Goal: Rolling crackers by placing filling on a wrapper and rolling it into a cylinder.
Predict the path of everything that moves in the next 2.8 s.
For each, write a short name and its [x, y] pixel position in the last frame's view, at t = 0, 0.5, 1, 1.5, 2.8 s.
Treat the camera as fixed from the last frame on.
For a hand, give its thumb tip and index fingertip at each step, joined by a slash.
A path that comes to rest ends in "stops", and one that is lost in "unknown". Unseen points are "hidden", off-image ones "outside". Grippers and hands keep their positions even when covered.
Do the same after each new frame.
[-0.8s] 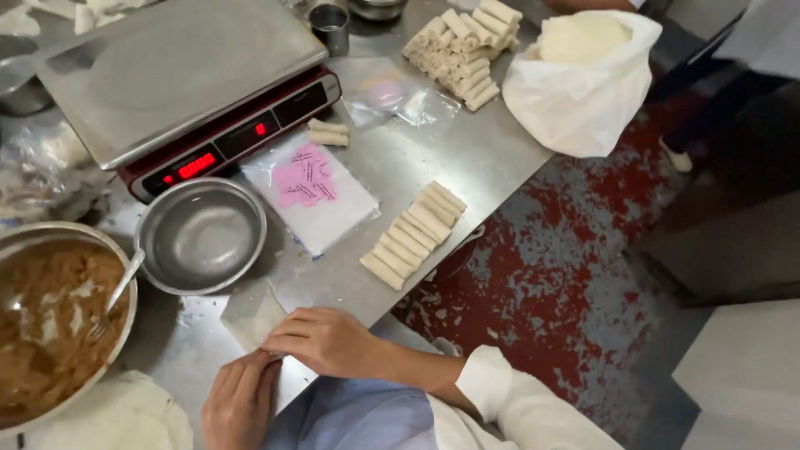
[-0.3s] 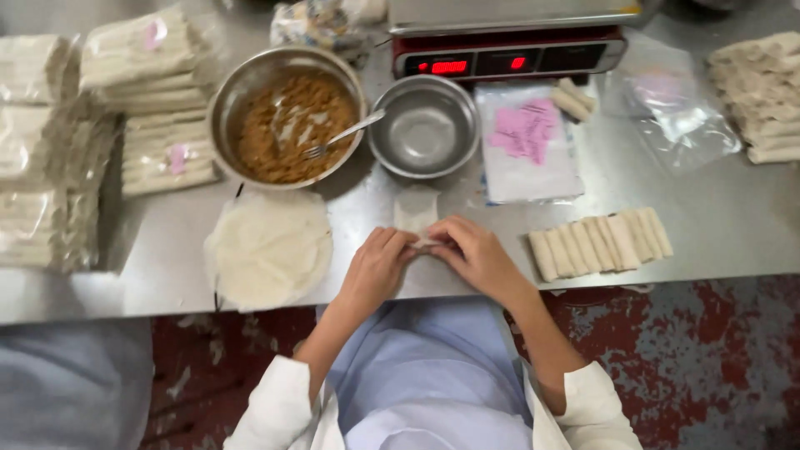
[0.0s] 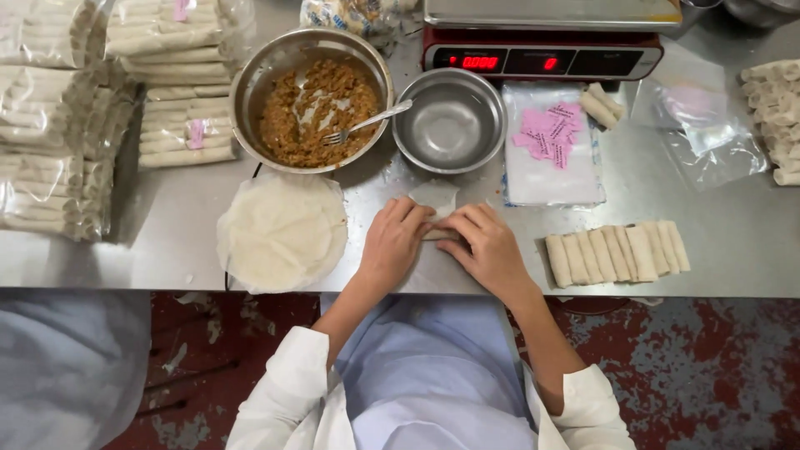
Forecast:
thin pale wrapper with filling: [435, 222] [434, 216] [436, 212] [439, 197] [449, 265]
left hand: [433, 224]/[430, 215] [427, 224]/[426, 222] [424, 221]/[419, 211] [428, 202]/[422, 200] [444, 280]/[440, 255]
right hand: [436, 239]/[440, 227] [440, 224]/[439, 221] [445, 216]/[444, 207] [441, 209]/[441, 193] [459, 279]/[460, 257]

